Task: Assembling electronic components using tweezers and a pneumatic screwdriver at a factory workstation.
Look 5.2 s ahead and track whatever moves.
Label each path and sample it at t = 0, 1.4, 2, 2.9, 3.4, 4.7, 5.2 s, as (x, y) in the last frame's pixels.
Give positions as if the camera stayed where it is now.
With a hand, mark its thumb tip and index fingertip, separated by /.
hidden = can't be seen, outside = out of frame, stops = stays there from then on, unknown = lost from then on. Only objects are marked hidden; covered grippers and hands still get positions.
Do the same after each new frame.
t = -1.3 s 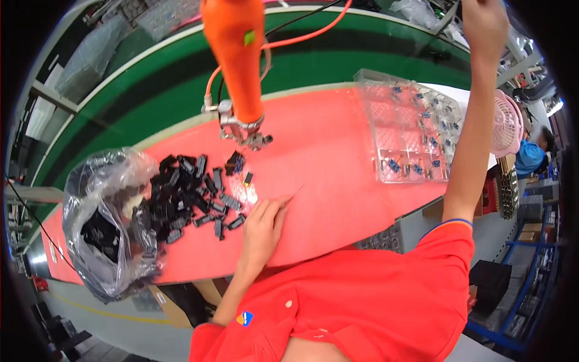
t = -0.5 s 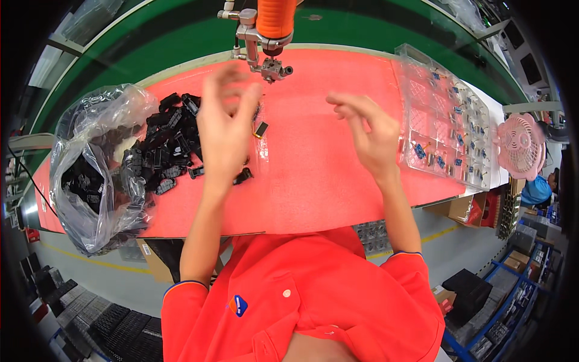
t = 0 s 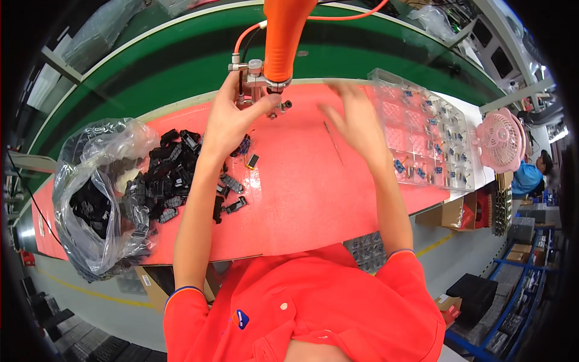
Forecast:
orange pneumatic screwdriver: (280, 59) (268, 83) (284, 76) (275, 77) (266, 71) stops
clear screw feed tube: hidden (313, 93) (323, 78) (312, 70) (305, 82) (305, 82) hidden
black plastic housing: (241, 147) hidden hidden hidden hidden (240, 123) (267, 152)
blue circuit board with battery: (246, 148) (246, 148) (246, 148) (246, 148) (246, 148) (241, 123) (270, 156)
left hand: (279, 95)/(263, 69) (268, 134)/(253, 100) (260, 130)/(260, 120) (260, 122)/(263, 114) (251, 126)/(251, 117) (246, 132)/(241, 121) (267, 160)/(267, 146)
right hand: (323, 106)/(328, 83) (293, 113)/(304, 103) (286, 118)/(291, 110) (281, 126)/(279, 116) (336, 131)/(337, 120) (311, 65)/(318, 56) (291, 152)/(281, 146)

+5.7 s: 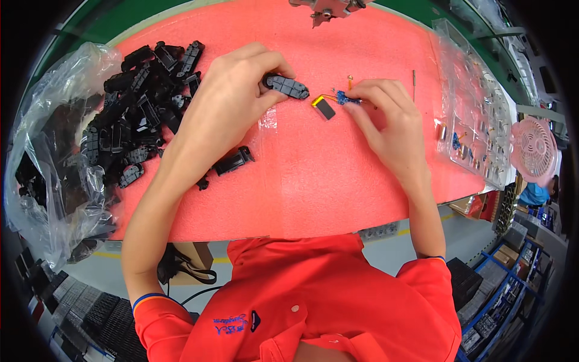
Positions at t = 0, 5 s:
orange pneumatic screwdriver: (327, 7) outside
black plastic housing: (287, 87) (272, 50)
blue circuit board with battery: (341, 98) (268, 49)
left hand: (275, 92)/(284, 71) (251, 59)/(254, 41)

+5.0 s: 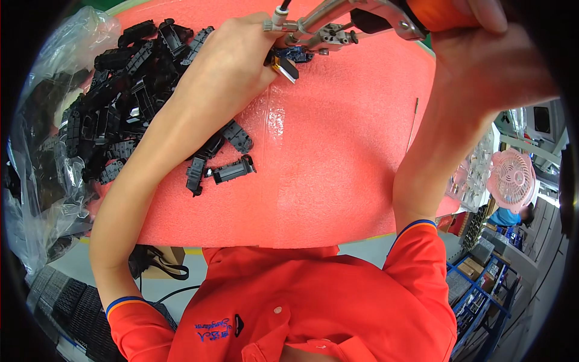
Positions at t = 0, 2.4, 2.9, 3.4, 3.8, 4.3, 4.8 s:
orange pneumatic screwdriver: (407, 16) (373, 6) outside (345, 20) stops
black plastic housing: hidden hidden hidden hidden (206, 33) (298, 97) (318, 102)
blue circuit board with battery: hidden hidden (444, 170) (444, 170) (439, 168) (377, 144) (332, 100)
left hand: (267, 61)/(275, 42) (279, 62)/(281, 38) (276, 57)/(278, 37) outside (212, 37)/(221, 19) (298, 109)/(311, 80) (311, 110)/(314, 92)

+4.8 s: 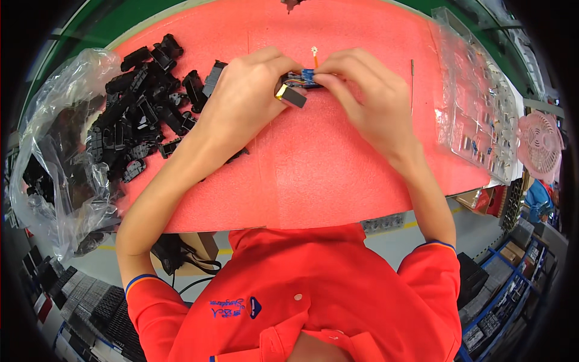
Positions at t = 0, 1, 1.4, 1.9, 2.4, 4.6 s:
orange pneumatic screwdriver: (290, 5) outside (349, 7) (305, 8) (307, 1) outside
black plastic housing: (300, 82) (284, 47) (289, 48) (283, 50) (280, 50) hidden
blue circuit board with battery: (307, 77) (285, 45) (289, 46) (283, 48) (280, 47) hidden
left hand: (295, 91)/(294, 74) (265, 56)/(269, 40) (264, 56)/(268, 38) (267, 56)/(272, 31) (269, 58)/(270, 35) (149, 66)/(149, 49)

